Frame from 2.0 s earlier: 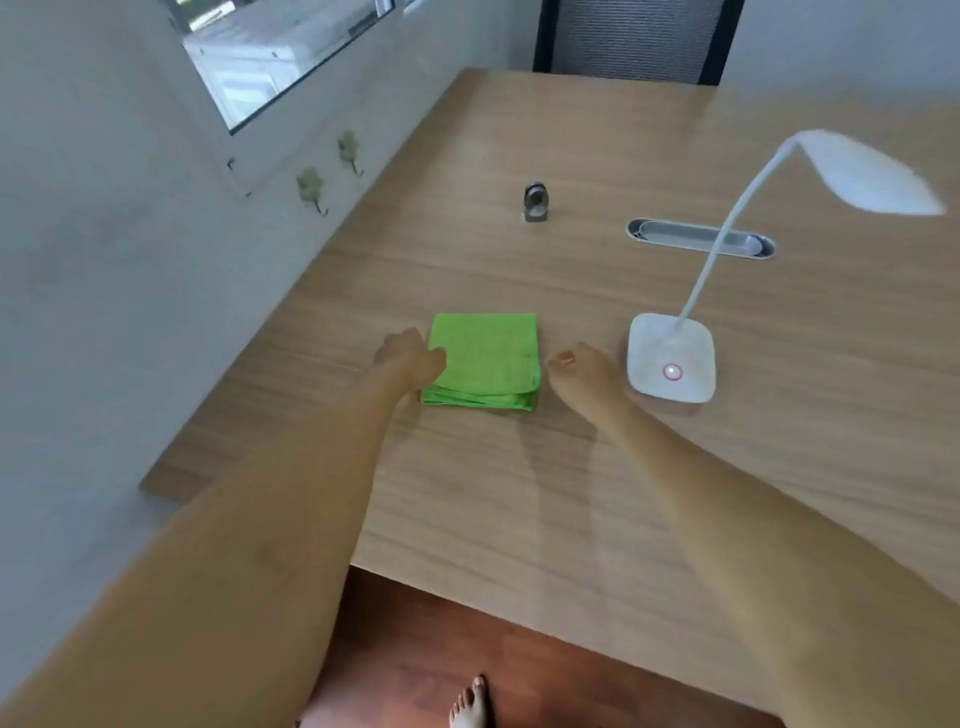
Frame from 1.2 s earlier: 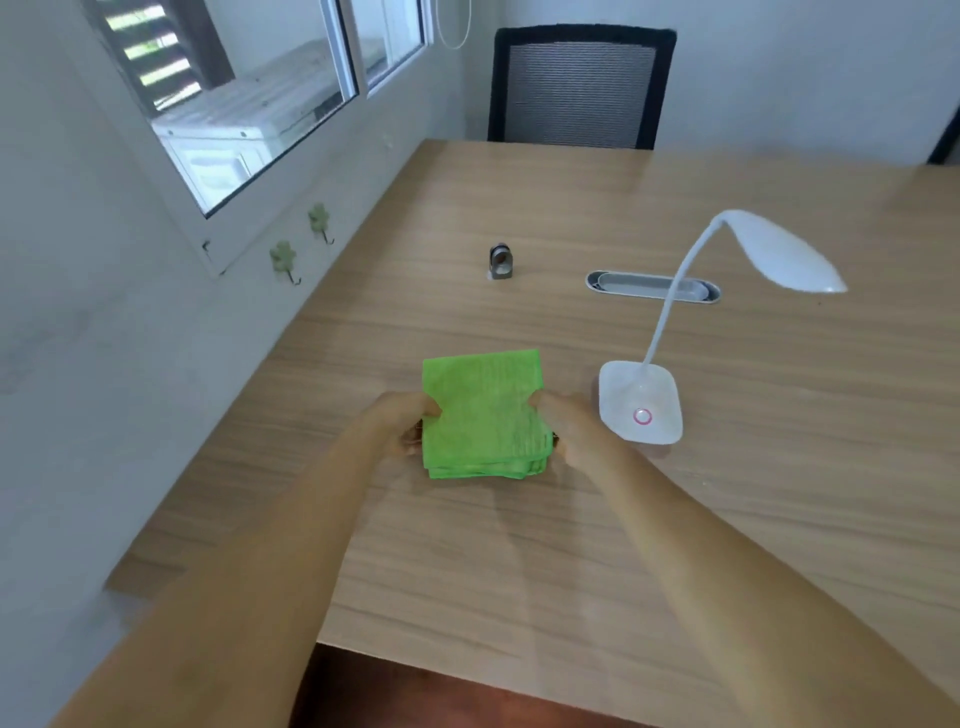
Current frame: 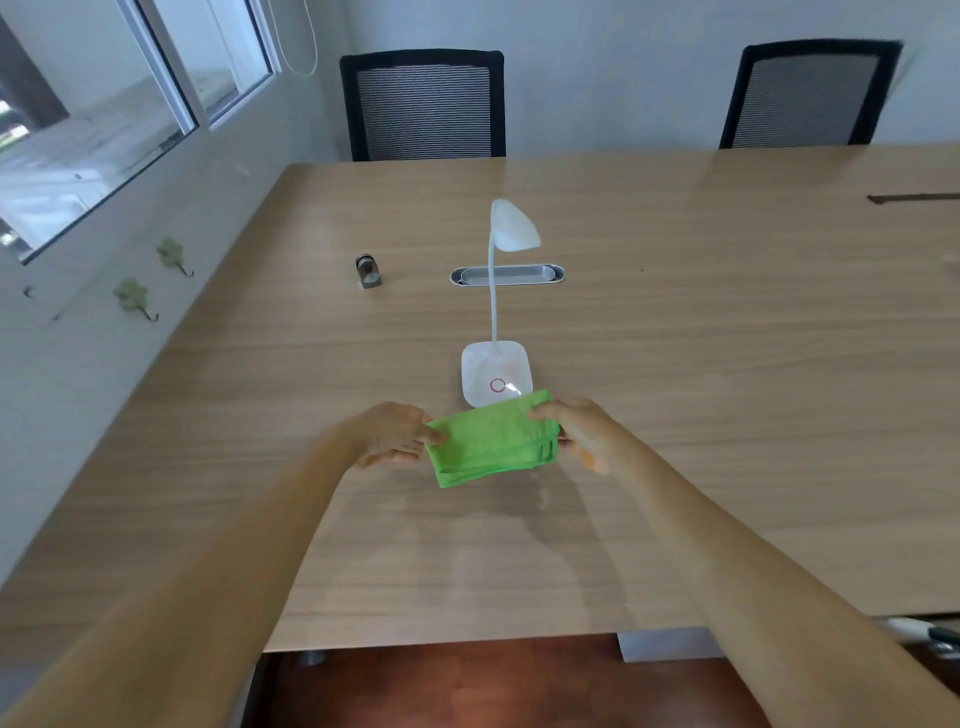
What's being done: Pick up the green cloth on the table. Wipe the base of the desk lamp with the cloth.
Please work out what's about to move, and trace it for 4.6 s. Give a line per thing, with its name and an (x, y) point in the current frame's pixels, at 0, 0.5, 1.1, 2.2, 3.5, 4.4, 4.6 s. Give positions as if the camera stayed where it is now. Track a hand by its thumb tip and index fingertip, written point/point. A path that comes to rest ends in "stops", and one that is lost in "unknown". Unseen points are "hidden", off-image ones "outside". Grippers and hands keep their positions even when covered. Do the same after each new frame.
green cloth: (494, 440) (529, 416) (531, 367) (530, 398) (536, 376) (548, 366) (526, 357)
left hand: (445, 441)/(444, 437) (488, 430)/(489, 435) (472, 397)/(465, 344) stops
right hand: (528, 415)/(520, 410) (532, 394)/(520, 388) (548, 384)/(514, 362) (559, 396)/(516, 387) (557, 375)/(522, 367) (566, 367)/(537, 351) (541, 362)/(517, 341)

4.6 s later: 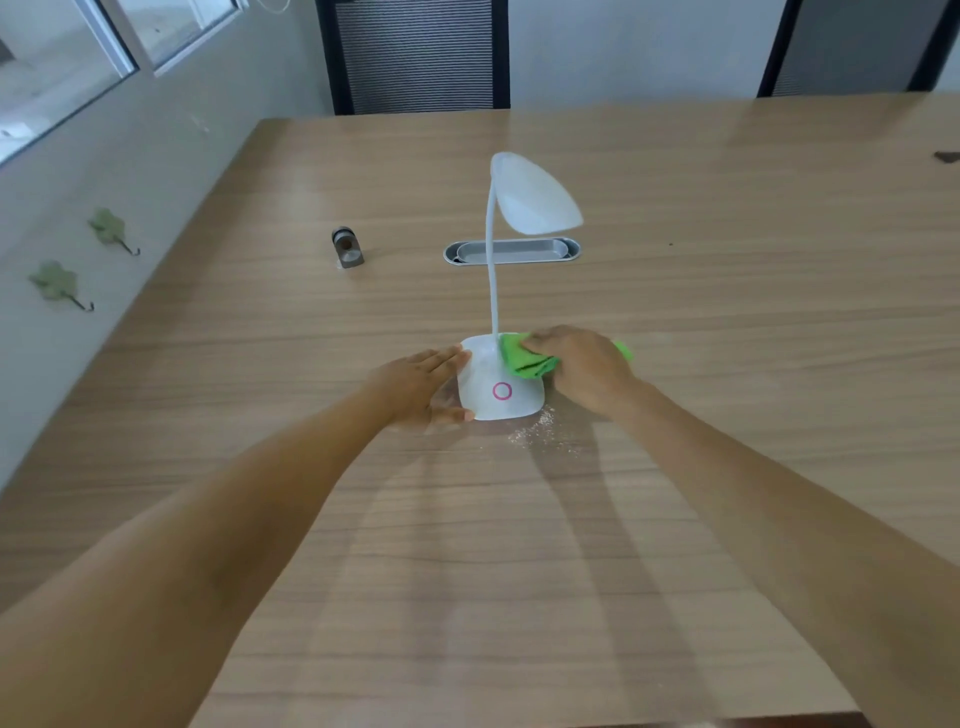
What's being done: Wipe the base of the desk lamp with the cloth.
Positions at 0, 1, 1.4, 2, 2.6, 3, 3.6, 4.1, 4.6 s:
green cloth: (534, 357) (547, 381) (539, 367) (541, 369) (541, 361) (559, 372) (532, 414) (548, 386) (513, 373)
white gooseneck desk lamp: (499, 374) (512, 379) (514, 380) (517, 379) (517, 378) (519, 380) (517, 376) (507, 380) (498, 381)
left hand: (470, 411)/(463, 345) (492, 447)/(479, 372) (487, 407)/(481, 348) (486, 406)/(483, 350) (482, 405)/(480, 349) (483, 406)/(481, 351) (470, 389)/(483, 346) (497, 402)/(467, 362) (485, 399)/(458, 361)
right hand: (552, 365)/(522, 338) (572, 391)/(535, 366) (550, 363)/(536, 350) (562, 371)/(534, 345) (565, 370)/(539, 351) (594, 372)/(555, 355) (568, 425)/(533, 404) (580, 398)/(542, 374) (541, 397)/(509, 360)

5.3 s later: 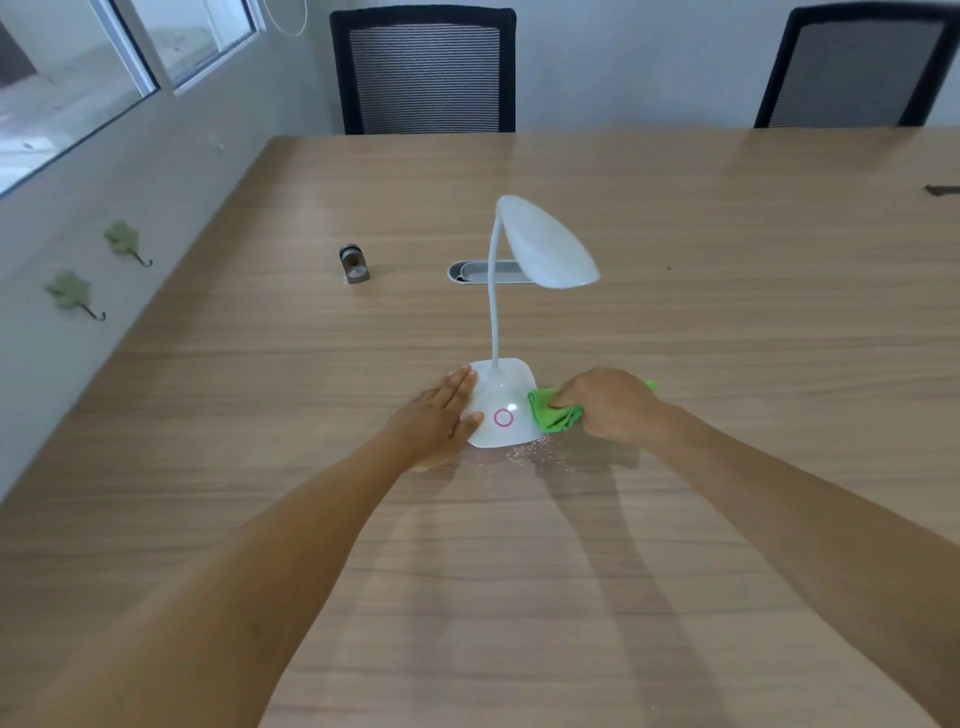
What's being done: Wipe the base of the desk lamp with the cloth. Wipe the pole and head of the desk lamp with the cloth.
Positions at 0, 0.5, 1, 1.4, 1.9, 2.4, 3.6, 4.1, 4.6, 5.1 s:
green cloth: (558, 411) (558, 454) (637, 323) (633, 136) (710, 411) (641, 341) (646, 342) (720, 378) (716, 494) (556, 484)
left hand: (475, 412)/(468, 370) (477, 413)/(465, 370) (512, 170)/(511, 210) (515, 197)/(525, 216) (537, 224)/(533, 232) (531, 240)/(534, 240) (530, 246)/(531, 245) (537, 244)/(530, 244) (535, 239)/(528, 240) (443, 409)/(426, 416)
right hand: (589, 409)/(547, 395) (586, 447)/(545, 432) (673, 327)/(602, 299) (661, 183)/(576, 132) (679, 348)/(564, 331) (643, 330)/(551, 293) (662, 334)/(558, 300) (707, 384)/(637, 310) (722, 481)/(690, 433) (566, 440)/(560, 432)

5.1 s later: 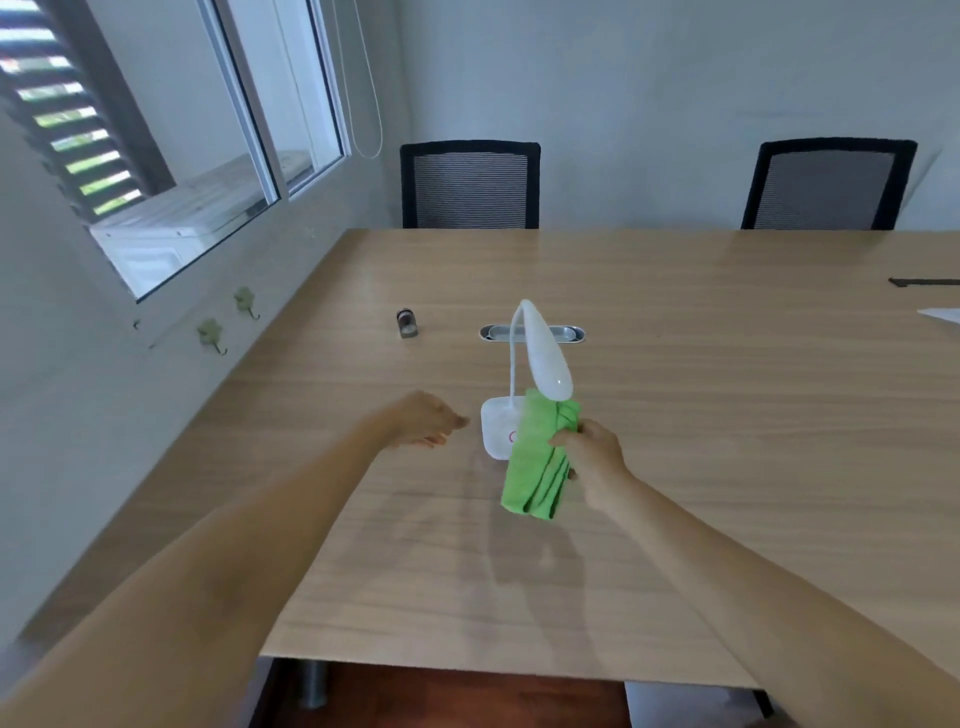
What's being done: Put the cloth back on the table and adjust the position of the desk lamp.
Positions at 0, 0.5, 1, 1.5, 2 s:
green cloth: (540, 456) (388, 452) (315, 474) (324, 470) (324, 470)
left hand: (468, 417)/(455, 426) (357, 476)/(365, 472) (282, 471)/(271, 475) (331, 423)/(302, 398) (499, 467)/(491, 433)
right hand: (554, 442)/(551, 438) (421, 458)/(419, 445) (369, 473)/(375, 473) (453, 448)/(450, 433) (529, 460)/(534, 429)

